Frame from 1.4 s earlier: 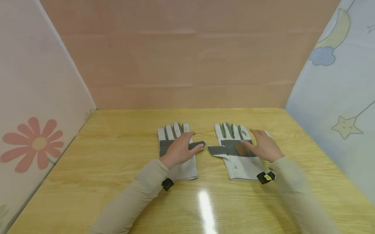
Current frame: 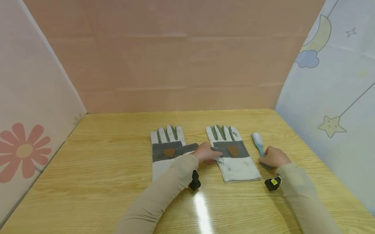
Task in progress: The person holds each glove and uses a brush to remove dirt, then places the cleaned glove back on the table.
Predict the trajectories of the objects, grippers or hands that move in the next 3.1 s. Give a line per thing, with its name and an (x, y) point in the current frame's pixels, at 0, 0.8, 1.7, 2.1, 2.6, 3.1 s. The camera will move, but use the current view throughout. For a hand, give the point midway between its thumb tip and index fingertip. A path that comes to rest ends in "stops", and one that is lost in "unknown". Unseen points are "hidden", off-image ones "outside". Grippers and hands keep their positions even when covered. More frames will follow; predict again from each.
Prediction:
white and gray work glove: (231, 153) (231, 155) (214, 135) (210, 135) (208, 136) (206, 135)
light blue brush: (260, 146) (258, 140) (233, 125) (223, 124) (217, 127) (217, 127)
left hand: (222, 156) (221, 151) (200, 126) (196, 125) (197, 124) (194, 123)
right hand: (268, 161) (270, 151) (242, 138) (232, 138) (226, 142) (228, 144)

